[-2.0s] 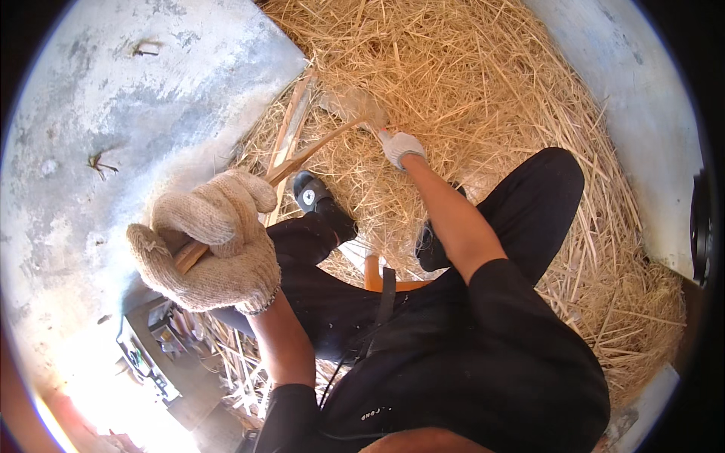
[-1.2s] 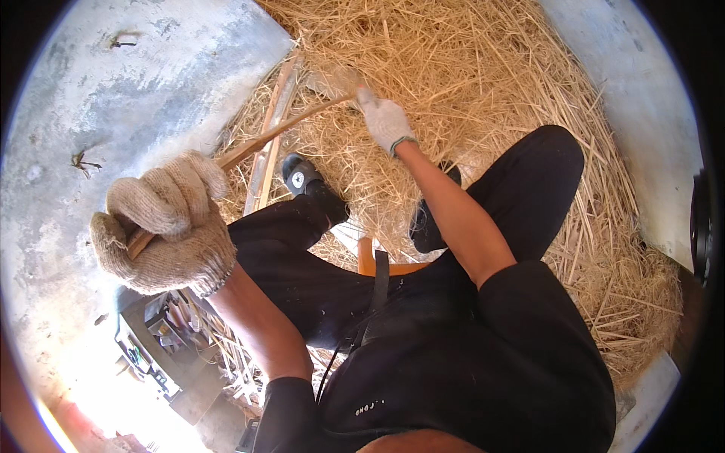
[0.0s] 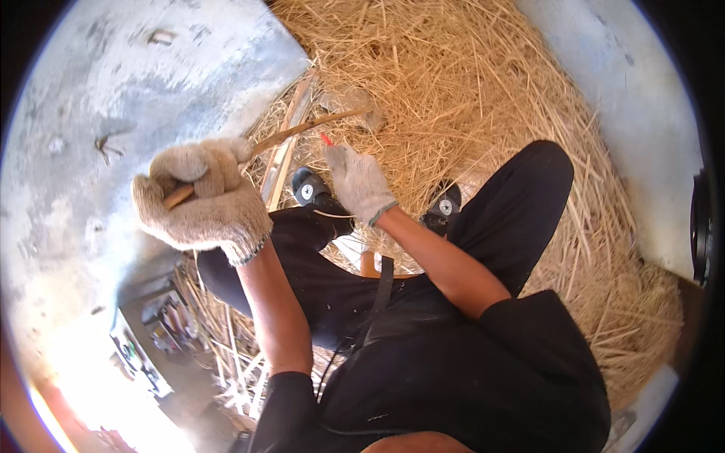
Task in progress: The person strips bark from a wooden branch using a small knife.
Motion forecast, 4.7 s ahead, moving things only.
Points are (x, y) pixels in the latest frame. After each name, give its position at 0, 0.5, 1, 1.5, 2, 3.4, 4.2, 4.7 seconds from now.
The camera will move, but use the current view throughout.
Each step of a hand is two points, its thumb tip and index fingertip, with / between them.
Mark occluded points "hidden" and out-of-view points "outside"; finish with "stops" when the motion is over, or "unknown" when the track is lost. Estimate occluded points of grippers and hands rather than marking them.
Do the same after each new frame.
long thin wooden stick: (270, 142) (275, 135) (267, 129) (268, 121) (253, 126) (280, 133) (310, 123) (309, 119)
small red-handled knife: (326, 139) (333, 116) (351, 110) (367, 104) (359, 119) (321, 134) (388, 138) (389, 143)
left hand: (134, 191)/(186, 170) (139, 167)/(174, 153) (137, 123)/(182, 107) (135, 133)/(172, 126) (120, 146)/(162, 135) (142, 149)/(197, 169) (166, 144)/(222, 182) (154, 127)/(219, 145)
right hand: (329, 148)/(337, 158) (334, 121)/(346, 134) (352, 113)/(362, 126) (355, 108)/(359, 120) (355, 122)/(368, 134) (330, 148)/(333, 154) (375, 137)/(383, 151) (382, 139)/(391, 155)

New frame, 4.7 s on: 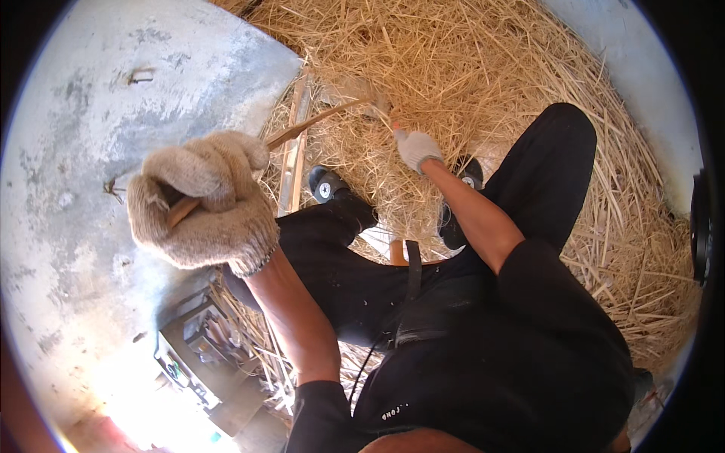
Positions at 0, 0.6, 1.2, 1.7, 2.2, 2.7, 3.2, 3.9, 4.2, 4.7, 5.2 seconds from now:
long thin wooden stick: (283, 137) (262, 141) (265, 143) (291, 135) (281, 137) (276, 139) (278, 149) (310, 123) (277, 125) (292, 123) (289, 130)
small red-handled knife: (397, 127) (373, 99) (358, 120) (379, 125) (364, 119) (316, 127) (326, 129) (388, 140) (364, 103) (375, 113) (386, 132)
left hand: (132, 185)/(195, 187) (118, 202)/(170, 180) (131, 213)/(176, 186) (127, 197)/(204, 194) (125, 206)/(190, 174) (123, 204)/(189, 182) (126, 203)/(193, 200) (123, 185)/(206, 186) (117, 188)/(174, 154) (117, 184)/(189, 160) (119, 188)/(194, 182)
right hand: (388, 125)/(401, 139) (373, 100)/(386, 118) (356, 132)/(367, 133) (377, 131)/(387, 140) (362, 132)/(374, 140) (333, 145)/(340, 148) (339, 149)/(350, 147) (382, 146)/(391, 149) (367, 120)/(376, 130) (377, 119)/(389, 130) (390, 133)/(394, 143)

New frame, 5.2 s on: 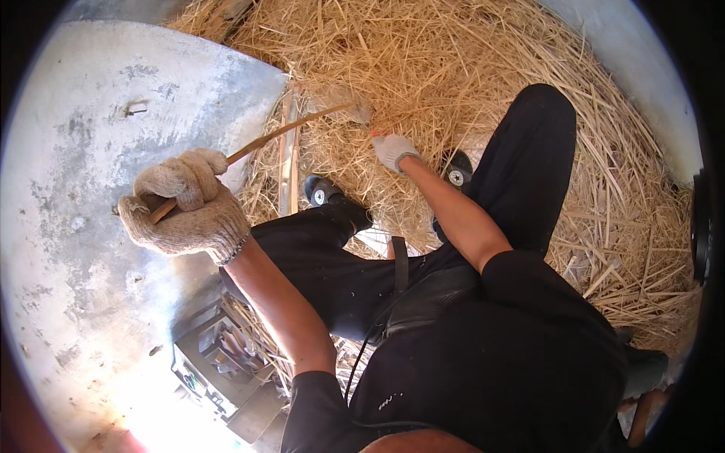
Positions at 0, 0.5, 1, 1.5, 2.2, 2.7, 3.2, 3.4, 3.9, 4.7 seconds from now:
long thin wooden stick: (256, 144) (232, 156) (249, 153) (243, 183) (261, 156) (251, 149) (248, 163) (267, 154) (292, 134) (293, 150)
small red-handled knife: (376, 134) (332, 126) (297, 138) (288, 152) (305, 140) (355, 100) (311, 135) (364, 128) (393, 141) (397, 138)
left hand: (123, 202)/(181, 194) (125, 224)/(142, 189) (122, 224)/(178, 217) (156, 234)/(184, 245) (151, 210)/(200, 193) (134, 204)/(200, 188) (137, 211)/(191, 208) (153, 213)/(206, 200) (153, 188)/(219, 185) (162, 200)/(226, 196)
right hand: (380, 134)/(386, 144) (328, 133)/(358, 137) (305, 155)/(322, 157) (299, 166)/(316, 164) (319, 153)/(339, 154) (357, 115)/(365, 122) (324, 149)/(342, 148) (358, 134)/(372, 131) (386, 141)/(396, 146) (382, 142)/(396, 148)

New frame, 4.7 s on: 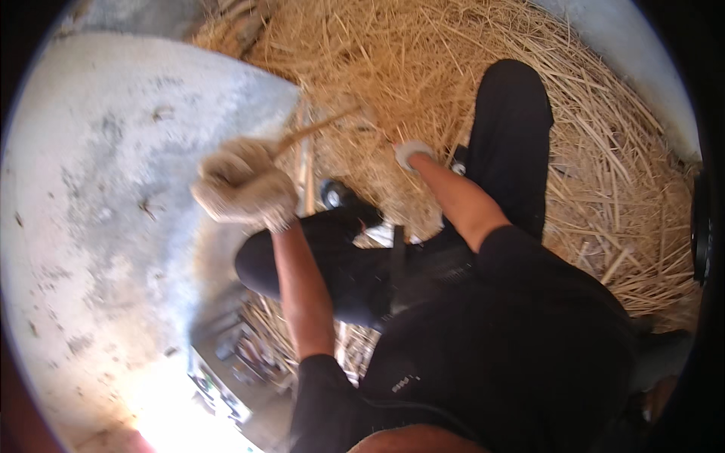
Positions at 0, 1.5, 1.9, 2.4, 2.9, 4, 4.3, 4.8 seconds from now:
long thin wooden stick: (290, 138) (258, 149) (256, 154) (267, 147) (270, 133) (273, 131) (261, 145) (260, 144)
small red-handled knife: (398, 143) (368, 119) (306, 143) (303, 141) (335, 111) (345, 131) (355, 101) (329, 131)
left hand: (189, 176)/(240, 178) (173, 196)/(210, 203) (173, 211)/(214, 206) (178, 206)/(220, 199) (185, 179)/(228, 176) (185, 183)/(228, 181) (168, 200)/(203, 197) (179, 196)/(218, 193)
right hand: (384, 147)/(398, 152) (368, 124)/(384, 136) (312, 151)/(334, 166) (309, 150)/(325, 158) (337, 124)/(347, 129) (349, 135)/(370, 147) (349, 123)/(366, 116) (324, 140)/(345, 148)

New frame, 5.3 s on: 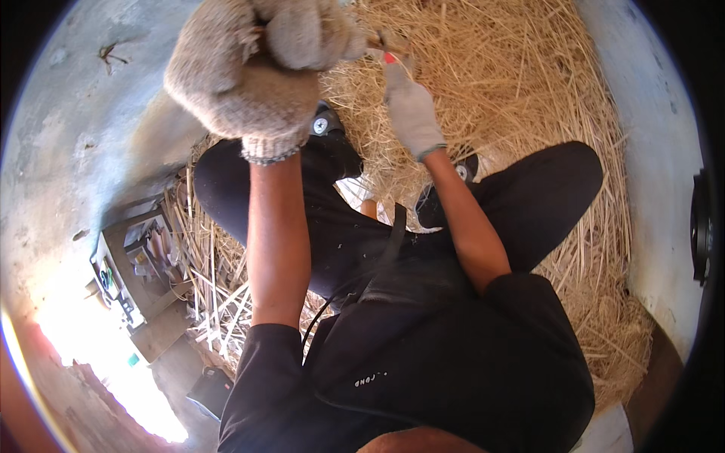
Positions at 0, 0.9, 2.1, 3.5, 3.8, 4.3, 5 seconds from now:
long thin wooden stick: (369, 42) (366, 48) (349, 51) (378, 47) (373, 44) (366, 41) (332, 59)
small red-handled knife: (390, 58) (407, 87) (392, 65) (406, 58) (399, 61) (410, 101) (402, 74)
left hand: (164, 55)/(267, 63) (196, 23)/(270, 47) (181, 26)/(250, 37) (214, 6)/(306, 50) (191, 23)/(288, 57) (177, 42)/(278, 52) (134, 77)/(232, 93)
right hand: (387, 70)/(389, 88) (404, 80)/(410, 101) (390, 72)/(393, 80) (406, 60)/(413, 85) (399, 61)/(404, 87) (409, 92)/(420, 111) (397, 81)/(409, 91)

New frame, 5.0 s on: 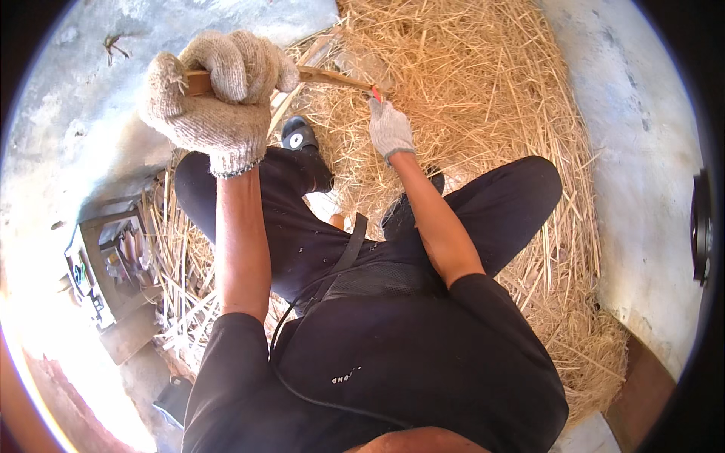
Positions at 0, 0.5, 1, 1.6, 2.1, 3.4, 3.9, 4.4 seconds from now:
long thin wooden stick: (308, 74) (329, 83) (344, 95) (313, 116) (299, 103) (337, 89) (341, 91) (301, 83)
left hand: (153, 67)/(226, 94) (186, 25)/(246, 55) (195, 26)/(272, 71) (161, 64)/(251, 85) (171, 56)/(254, 79) (214, 98)/(253, 85) (240, 70)/(292, 98) (165, 64)/(237, 77)
right hand: (370, 100)/(381, 110) (387, 86)/(389, 100) (385, 105)/(397, 113) (383, 107)/(390, 114) (376, 99)/(379, 103) (382, 101)/(386, 123) (376, 113)/(376, 126) (376, 100)/(378, 113)

